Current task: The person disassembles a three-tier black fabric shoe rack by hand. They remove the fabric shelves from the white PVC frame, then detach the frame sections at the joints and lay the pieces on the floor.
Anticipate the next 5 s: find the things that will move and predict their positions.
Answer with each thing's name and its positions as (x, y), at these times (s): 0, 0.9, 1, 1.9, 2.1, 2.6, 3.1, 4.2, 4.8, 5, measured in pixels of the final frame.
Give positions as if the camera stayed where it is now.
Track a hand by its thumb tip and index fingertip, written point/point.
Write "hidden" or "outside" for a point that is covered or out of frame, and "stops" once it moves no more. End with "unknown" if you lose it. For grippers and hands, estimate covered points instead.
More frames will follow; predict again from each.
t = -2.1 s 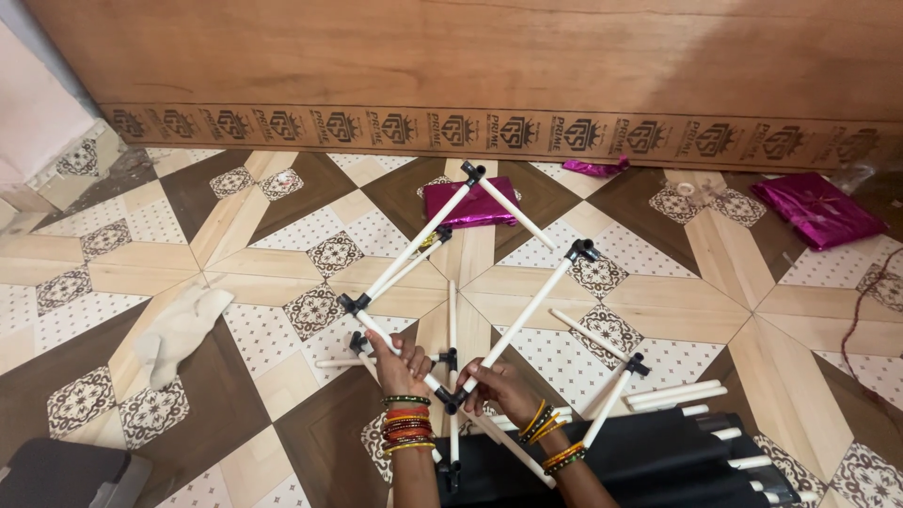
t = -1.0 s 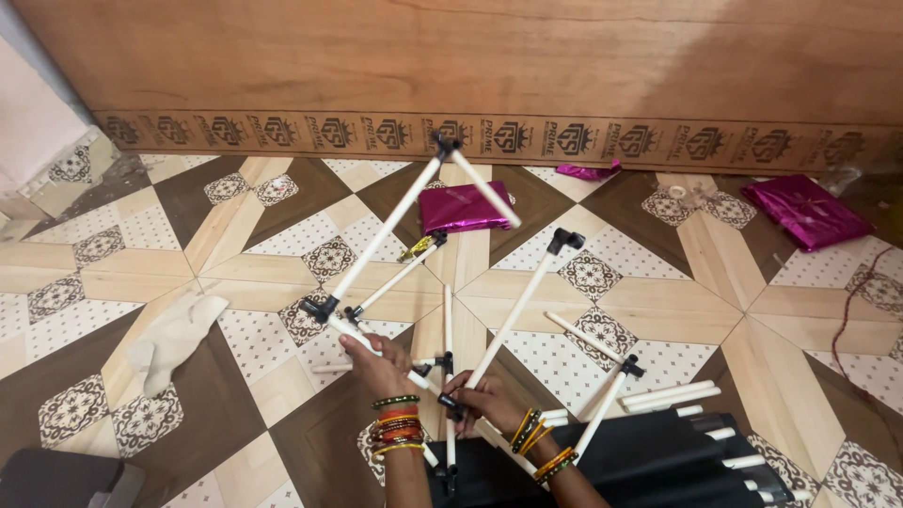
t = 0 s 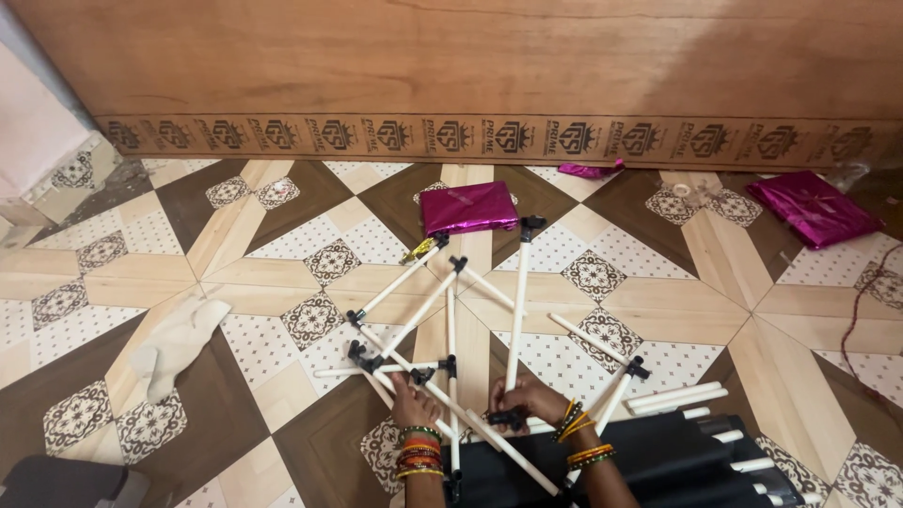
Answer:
white pipe with black end joint: (518, 322) (473, 340) (471, 347) (460, 369) (464, 371) (476, 372) (477, 370) (500, 361) (506, 360) (509, 354)
black plastic corner connector: (532, 226) (419, 261) (406, 283) (380, 326) (380, 329) (359, 325) (368, 328) (391, 336) stops
left hand: (392, 372)/(411, 396) (402, 338)/(386, 331) (403, 321)/(377, 309) (380, 323)/(376, 310) (377, 327)/(374, 313) (345, 333)/(366, 319) (359, 331)/(377, 320) (381, 332)/(388, 322) (403, 337)/(397, 326) (402, 336)/(396, 327)
right hand: (503, 402)/(496, 407) (504, 396)/(511, 393) (509, 396)/(517, 391) (461, 379)/(462, 362) (464, 378)/(460, 365) (474, 374)/(462, 368) (476, 376)/(469, 363) (490, 368)/(492, 349) (496, 365)/(495, 347) (501, 362)/(497, 346)

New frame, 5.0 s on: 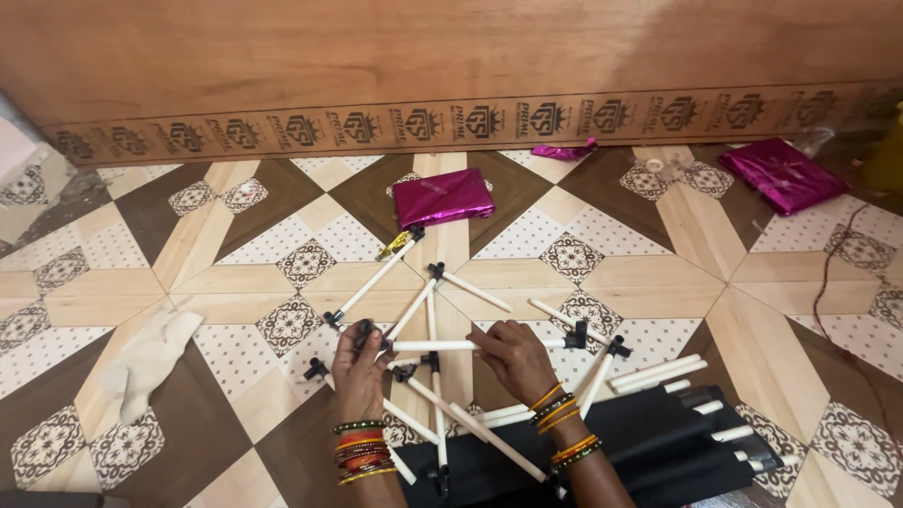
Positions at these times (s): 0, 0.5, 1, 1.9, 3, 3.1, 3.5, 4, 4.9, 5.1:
white pipe with black end joint: (484, 344) (483, 345) (491, 343) (495, 336) (508, 331) (509, 332) (506, 337) (494, 350) (466, 360) (467, 360)
black plastic corner connector: (368, 336) (377, 338) (381, 342) (389, 341) (411, 347) (413, 348) (406, 342) (395, 340) (408, 307) (414, 301)
left hand: (376, 335)/(369, 326) (380, 334)/(379, 331) (371, 334)/(377, 333) (379, 338)/(381, 333) (400, 343)/(410, 337) (402, 342)/(412, 338) (402, 338)/(410, 336) (397, 339)/(402, 330) (397, 320)/(415, 303) (408, 322)/(419, 297)
right hand: (477, 353)/(471, 337) (481, 350)/(472, 337) (485, 342)/(472, 332) (478, 346)/(472, 321) (488, 343)/(481, 327) (489, 343)/(483, 328) (484, 347)/(480, 332) (474, 352)/(472, 341) (465, 352)/(450, 367) (464, 348)/(448, 363)

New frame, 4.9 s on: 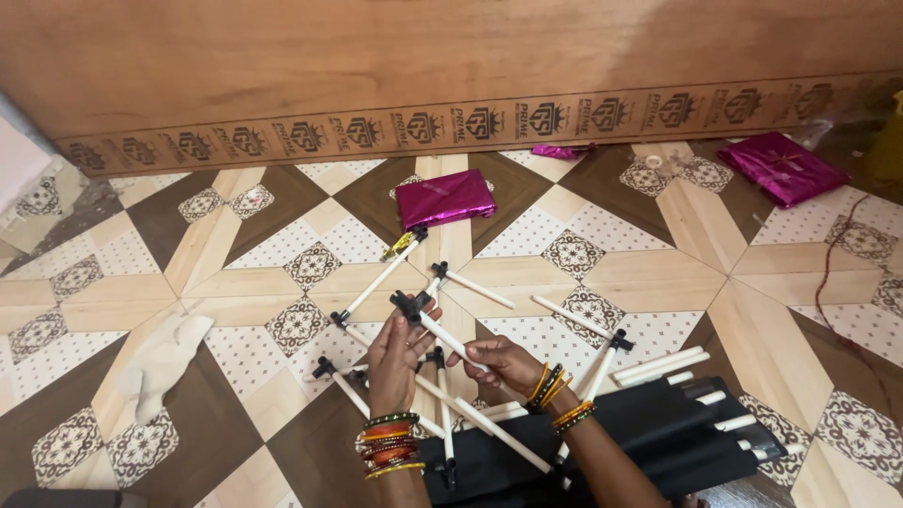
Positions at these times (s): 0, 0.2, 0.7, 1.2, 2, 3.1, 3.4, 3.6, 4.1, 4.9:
U-shaped white pipe frame section: (413, 316) (413, 316) (413, 316) (413, 316) (409, 318) (404, 303) (388, 247) (401, 231) (418, 228) (394, 223)
white pipe with black end joint: (468, 356) (470, 356) (445, 360) (465, 354) (496, 336) (524, 343) (522, 333) (527, 336) (547, 336) (559, 336)
black plastic corner connector: (411, 305) (416, 298) (375, 297) (444, 298) (473, 250) (478, 271) (482, 272) (490, 282) (527, 275) (563, 273)
left hand: (400, 318)/(417, 301) (411, 319)/(421, 294) (407, 318)/(404, 312) (455, 318)/(460, 304) (404, 357)/(407, 358) (384, 359)/(378, 347) (374, 321)/(367, 300) (365, 322)/(364, 297) (364, 329)/(370, 303) (323, 354)/(329, 320)
right hand: (468, 348)/(453, 364) (467, 345)/(451, 359) (475, 354)/(459, 363) (466, 368)/(465, 350) (493, 345)/(492, 332) (524, 352)/(515, 340) (519, 342)/(513, 330) (518, 334)/(513, 326) (530, 310)/(522, 299) (555, 300)/(549, 273)

